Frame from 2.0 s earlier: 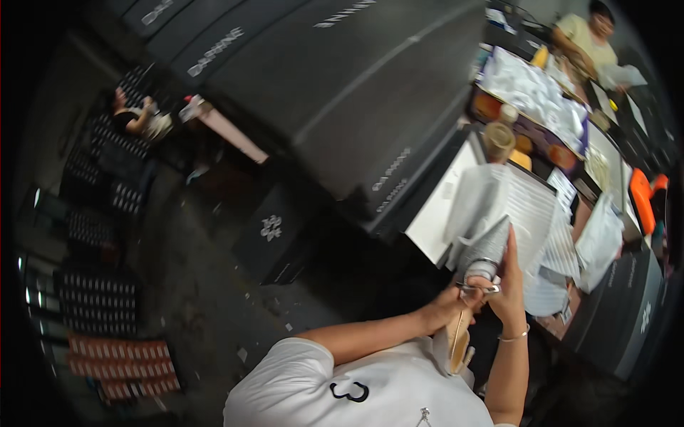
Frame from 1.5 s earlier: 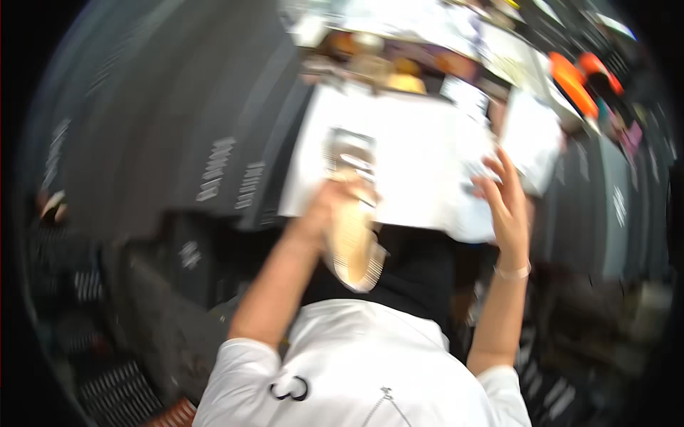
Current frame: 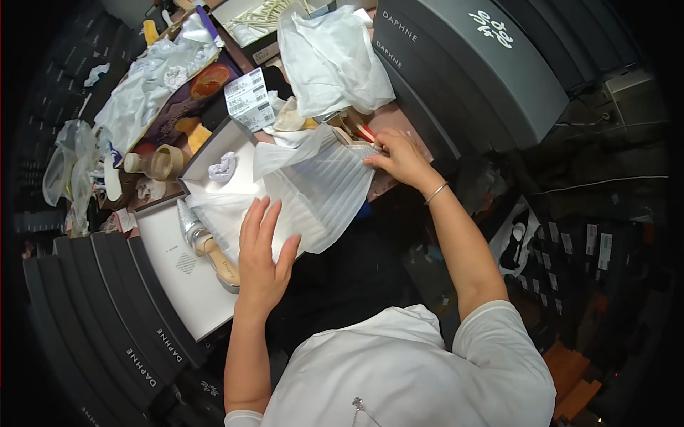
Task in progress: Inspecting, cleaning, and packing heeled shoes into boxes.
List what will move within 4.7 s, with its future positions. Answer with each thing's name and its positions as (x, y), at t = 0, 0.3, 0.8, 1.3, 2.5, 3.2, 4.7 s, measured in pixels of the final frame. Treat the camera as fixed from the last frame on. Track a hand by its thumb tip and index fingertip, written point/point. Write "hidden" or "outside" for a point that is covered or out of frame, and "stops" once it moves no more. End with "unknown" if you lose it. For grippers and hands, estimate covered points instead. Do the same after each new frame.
silver glitter high-heeled shoe: (351, 128) (330, 100) (185, 233) (242, 303) (257, 296) (284, 338) (233, 306)
white foam wrapping sheet: (299, 192) (310, 178) (270, 179) stops
white toe insert: hidden hidden hidden hidden (252, 211) (263, 326) (223, 292)
left hand: (291, 236)/(278, 204) (308, 202)/(287, 176) (173, 226)/(210, 187) (235, 322)/(243, 293) (248, 300)/(253, 278) (290, 341)/(254, 307) (240, 325)/(224, 297)
right hand: (372, 161)/(378, 144) (352, 105)/(355, 90) (276, 335)/(259, 303) (249, 307)/(240, 291) (263, 215)/(256, 200) (281, 323)/(264, 324) (235, 167)/(232, 153)

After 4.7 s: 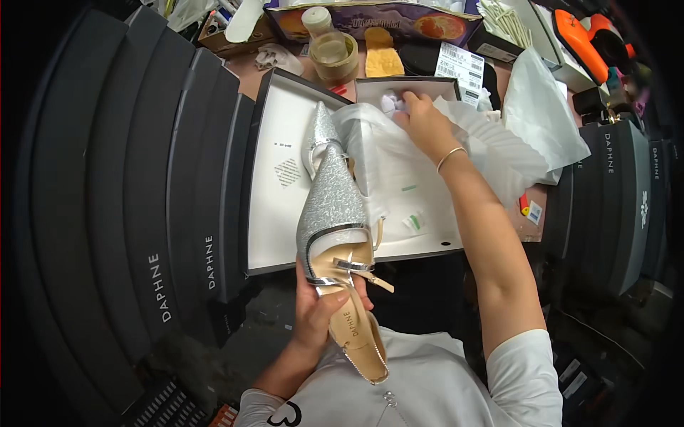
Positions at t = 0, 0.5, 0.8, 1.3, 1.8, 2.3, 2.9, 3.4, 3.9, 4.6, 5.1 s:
silver glitter high-heeled shoe: (323, 139) (323, 139) (323, 139) (323, 139) (323, 139) (323, 139) (323, 139) (335, 167) (334, 295) (371, 304) (418, 322)
silver glitter high-heeled shoe: (340, 262) (346, 276) (354, 302) (356, 301) (351, 292) (362, 292) (389, 233) (469, 193) (456, 245) (392, 167) (409, 181)
white foam wrapping sheet: (454, 165) (454, 165) (454, 165) (454, 165) (454, 165) (454, 165) (454, 165) (454, 165) (430, 156) (371, 160) (371, 160)
crumpled white tissue wad: (393, 105) (356, 283) (351, 304) (361, 300) (349, 291) hidden hidden hidden hidden hidden hidden
white toe insert: (336, 239) (334, 231) (339, 243) (347, 265) (343, 258) hidden hidden hidden hidden hidden hidden
left hand: (342, 290)/(326, 243) (312, 269)/(333, 242) (310, 299)/(343, 267) (342, 292)/(365, 271) (333, 283)/(373, 285) (328, 283)/(381, 288) (381, 271)/(377, 217) (333, 173)/(301, 149) (334, 313)/(376, 295) (367, 295)/(388, 315) (417, 297)/(422, 244)
right hand: (398, 115)/(402, 100) (390, 282)/(382, 266) (375, 312)/(371, 300) (377, 294)/(375, 288) (364, 290)/(373, 290) (359, 259)/(369, 189) (373, 314)/(416, 224) (474, 247)/(464, 184) (482, 312)/(456, 260) (398, 204)/(413, 155) (445, 252)/(431, 233)

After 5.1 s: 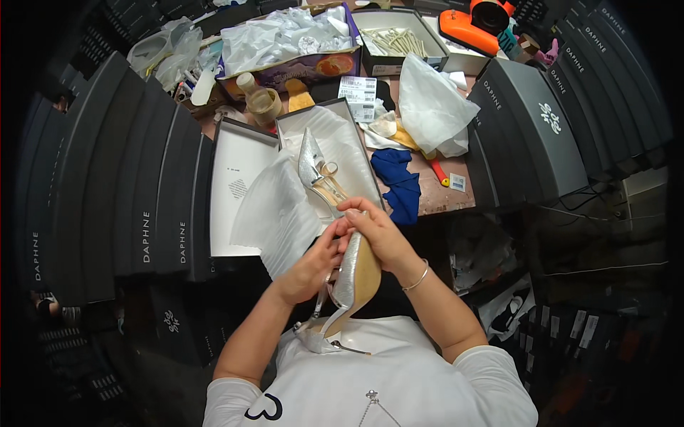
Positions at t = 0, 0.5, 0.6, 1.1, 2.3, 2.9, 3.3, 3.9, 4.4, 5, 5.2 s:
silver glitter high-heeled shoe: (351, 283) (281, 246) (281, 244) (282, 234) (273, 227) (279, 228) (269, 227) (312, 294) stops
stained white cloth with yellow pad: (395, 133) (383, 136) (386, 132) (371, 116) (246, 87) (344, 73) (253, 89) (316, 280) (299, 301) (303, 270) (307, 310)
clear plastic bottle with white cap: (253, 93) (253, 93) (253, 93) (253, 93) (252, 104) (307, 71) (256, 108) (252, 97) stops
left hand: (336, 253)/(342, 222) (268, 214)/(303, 201) (267, 215)/(301, 204) (263, 195)/(308, 179) (269, 204)/(303, 191) (272, 197)/(305, 186) (262, 196)/(294, 177) (307, 244)/(335, 237) (299, 257)/(330, 251) (295, 255)/(325, 245) (293, 257)/(326, 247)
right hand: (349, 212)/(340, 206) (392, 141)/(387, 120) (393, 136)/(388, 116) (394, 109)/(374, 101) (257, 93)/(239, 79) (331, 64)/(336, 57) (263, 94)/(252, 77) (327, 281)/(320, 278) (319, 295)/(315, 289) (315, 287)/(314, 285) (322, 299)/(323, 296)

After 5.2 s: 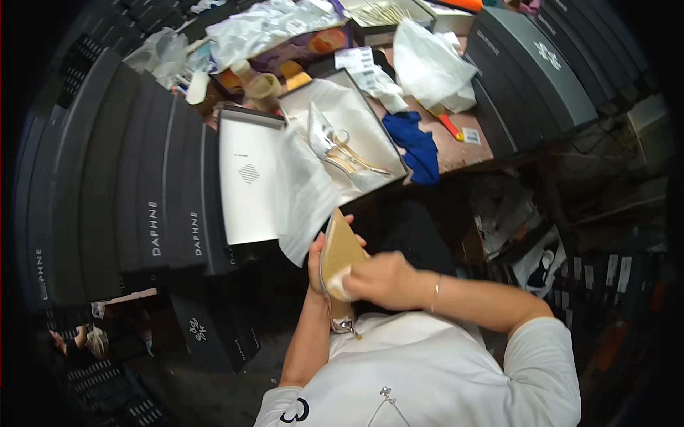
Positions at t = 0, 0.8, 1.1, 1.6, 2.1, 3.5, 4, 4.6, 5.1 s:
silver glitter high-heeled shoe: (341, 269) (339, 282) (343, 274) (334, 283) (334, 291) (272, 155) (279, 180) stops
silver glitter high-heeled shoe: (336, 145) (336, 145) (336, 145) (336, 145) (336, 145) (329, 140) (315, 119) (368, 184) (377, 257)
stained white cloth with yellow pad: (340, 284) (318, 258) (326, 208) (331, 247) (315, 268) (355, 140) (322, 90) (461, 141) (363, 182)
left hand: (317, 231)/(350, 217) (309, 235)/(348, 220) (314, 238)/(351, 227) (312, 236)/(349, 225) (308, 241)/(348, 225) (256, 129)/(238, 124) (278, 160)/(291, 149) (353, 197)/(369, 183) (353, 254)/(372, 245)
right hand: (355, 270)/(356, 267) (337, 262)/(338, 257) (337, 262)/(341, 258) (357, 288)/(359, 284) (341, 281)/(341, 278) (348, 144)/(348, 151) (320, 100)/(317, 103) (469, 124)/(444, 117) (363, 170)/(352, 172)

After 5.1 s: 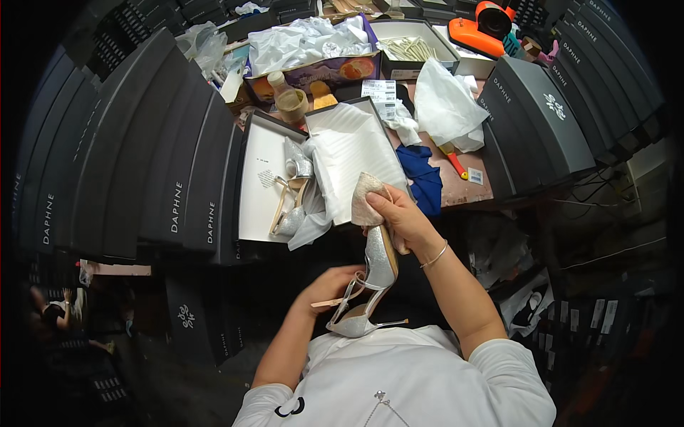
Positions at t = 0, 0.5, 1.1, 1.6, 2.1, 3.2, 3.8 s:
silver glitter high-heeled shoe: (374, 272) (345, 274) (347, 276) (344, 281) (344, 281) (341, 278) (354, 285)
stained white cloth with yellow pad: (371, 203) (361, 255) (335, 283) (343, 301) (340, 307) (376, 213) (363, 263)
left hand: (352, 267)/(370, 263) (330, 231)/(365, 231) (333, 242)/(366, 238) (330, 239)/(362, 239) (330, 242)/(364, 242) (324, 237)/(360, 234) (345, 239)/(377, 246)
right hand: (373, 192)/(363, 193) (373, 257)/(370, 252) (353, 269)/(354, 265) (360, 300)/(362, 296) (361, 306)/(360, 301) (371, 223)/(376, 221) (372, 277)/(373, 273)

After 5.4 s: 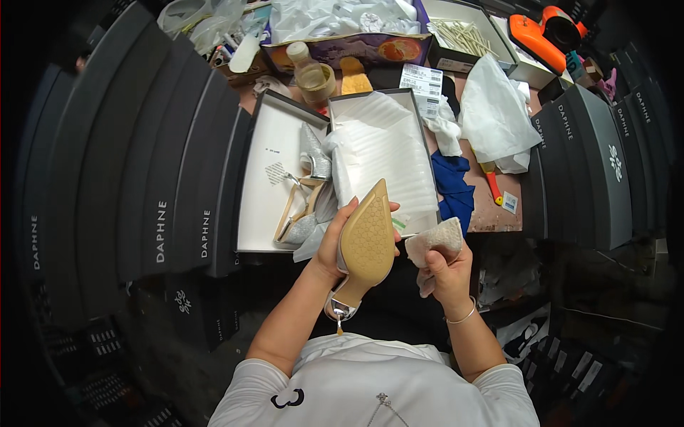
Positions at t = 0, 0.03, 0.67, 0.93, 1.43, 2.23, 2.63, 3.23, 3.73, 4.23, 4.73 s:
silver glitter high-heeled shoe: (363, 251) (364, 250) (362, 277) (345, 243) (351, 246) (370, 281) (378, 288) (355, 275) (355, 266) (355, 220) (357, 218)
stained white cloth with yellow pad: (434, 246) (434, 246) (379, 223) (435, 235) (427, 267) (373, 336) (438, 246) (362, 314) (426, 254) (345, 55) (299, 59)
left hand: (352, 197)/(397, 207) (352, 197)/(396, 206) (349, 221)/(387, 226) (303, 189)/(347, 182) (300, 192)/(339, 186) (350, 245)/(393, 255) (348, 240)/(402, 248) (325, 238)/(382, 240) (319, 224)/(380, 231) (323, 192)/(382, 197) (323, 195)/(380, 194)
right hand: (426, 253)/(422, 239) (424, 255)/(422, 240) (391, 230)/(392, 225) (426, 237)/(423, 225) (417, 269)/(414, 257) (386, 332)/(360, 331) (420, 254)/(422, 244) (372, 310)/(363, 300) (438, 232)/(424, 234) (346, 67)/(335, 54) (312, 68)/(298, 45)

